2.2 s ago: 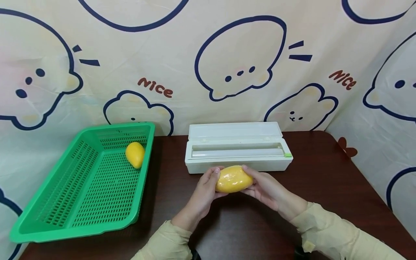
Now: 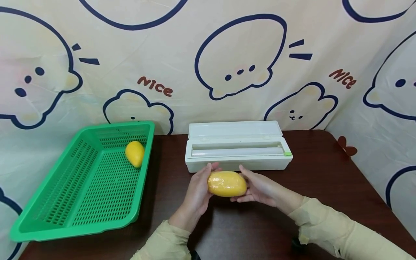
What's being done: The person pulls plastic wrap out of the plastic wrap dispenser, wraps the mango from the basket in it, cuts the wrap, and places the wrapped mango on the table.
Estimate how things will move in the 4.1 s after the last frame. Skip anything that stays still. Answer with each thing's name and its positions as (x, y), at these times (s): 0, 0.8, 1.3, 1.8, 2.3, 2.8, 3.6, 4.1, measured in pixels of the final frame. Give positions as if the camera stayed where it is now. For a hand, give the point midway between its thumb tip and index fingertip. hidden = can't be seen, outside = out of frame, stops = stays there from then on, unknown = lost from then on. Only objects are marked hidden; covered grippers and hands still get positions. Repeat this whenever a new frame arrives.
yellow mango in plastic wrap: (228, 184) (231, 186) (236, 188) (244, 189) (303, 170) (313, 169) (326, 168) (327, 170)
left hand: (211, 165) (216, 170) (221, 166) (217, 166) (202, 180) (182, 177) (201, 160) (195, 148)
right hand: (229, 174) (234, 173) (228, 184) (240, 189) (299, 171) unknown

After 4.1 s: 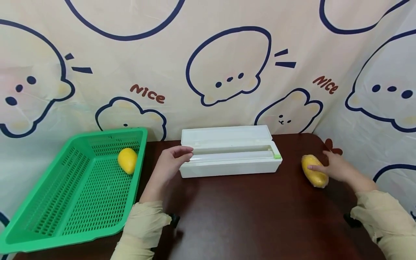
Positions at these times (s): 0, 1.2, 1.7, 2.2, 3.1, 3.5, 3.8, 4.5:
right hand: (309, 156) (266, 154) (262, 154) (264, 152) (263, 151) (264, 149) stops

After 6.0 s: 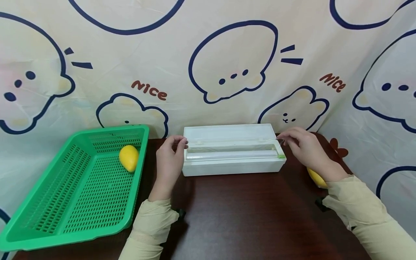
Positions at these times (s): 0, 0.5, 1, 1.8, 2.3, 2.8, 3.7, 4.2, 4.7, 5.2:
clear plastic wrap sheet: (232, 147) (232, 146) (233, 145) (233, 147) (233, 147) (234, 153) (234, 196) stops
left hand: (182, 140) (180, 137) (179, 135) (173, 136) (171, 138) (169, 148) (178, 224) (183, 228) (182, 232) (182, 238)
right hand: (278, 139) (282, 136) (286, 134) (293, 135) (295, 136) (300, 146) (286, 222) (276, 225) stops

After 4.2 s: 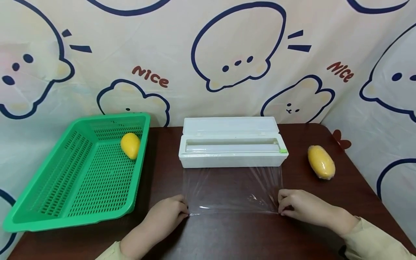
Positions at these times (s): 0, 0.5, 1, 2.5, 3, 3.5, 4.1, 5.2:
yellow mango: (131, 145) (131, 145) (131, 145) hidden hidden (123, 144) (128, 133) (234, 177)
clear plastic wrap sheet: (233, 186) (234, 185) (233, 186) (232, 187) (232, 187) (232, 188) (233, 188) (244, 191)
left hand: (184, 217) (183, 220) (183, 226) unknown

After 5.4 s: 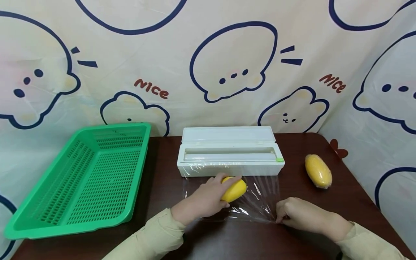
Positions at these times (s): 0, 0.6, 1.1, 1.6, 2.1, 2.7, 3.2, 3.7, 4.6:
yellow mango: (232, 188) (238, 195) (238, 194) (237, 193) (237, 194) (238, 193) (236, 193) (235, 194) (231, 197)
clear plastic wrap sheet: (245, 197) (250, 197) (249, 196) (251, 192) (251, 188) (231, 177) (230, 173) (227, 174) (212, 192)
left hand: (231, 191) (237, 197) (237, 197) (233, 197) (234, 196) (232, 192) (231, 190) (230, 190) (188, 188)
right hand: (274, 225) (274, 224) (274, 224) (274, 217) (267, 199) (243, 184) (232, 187) (231, 195) (232, 195)

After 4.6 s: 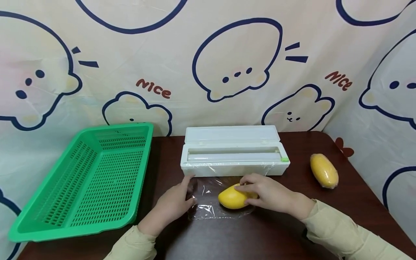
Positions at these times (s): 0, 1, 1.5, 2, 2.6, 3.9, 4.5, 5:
clear plastic wrap sheet: (216, 193) (215, 193) (217, 188) (226, 180) (234, 176) stops
left hand: (191, 189) (198, 211) (196, 214) (216, 198) (230, 191) (231, 200) (231, 199) (227, 195)

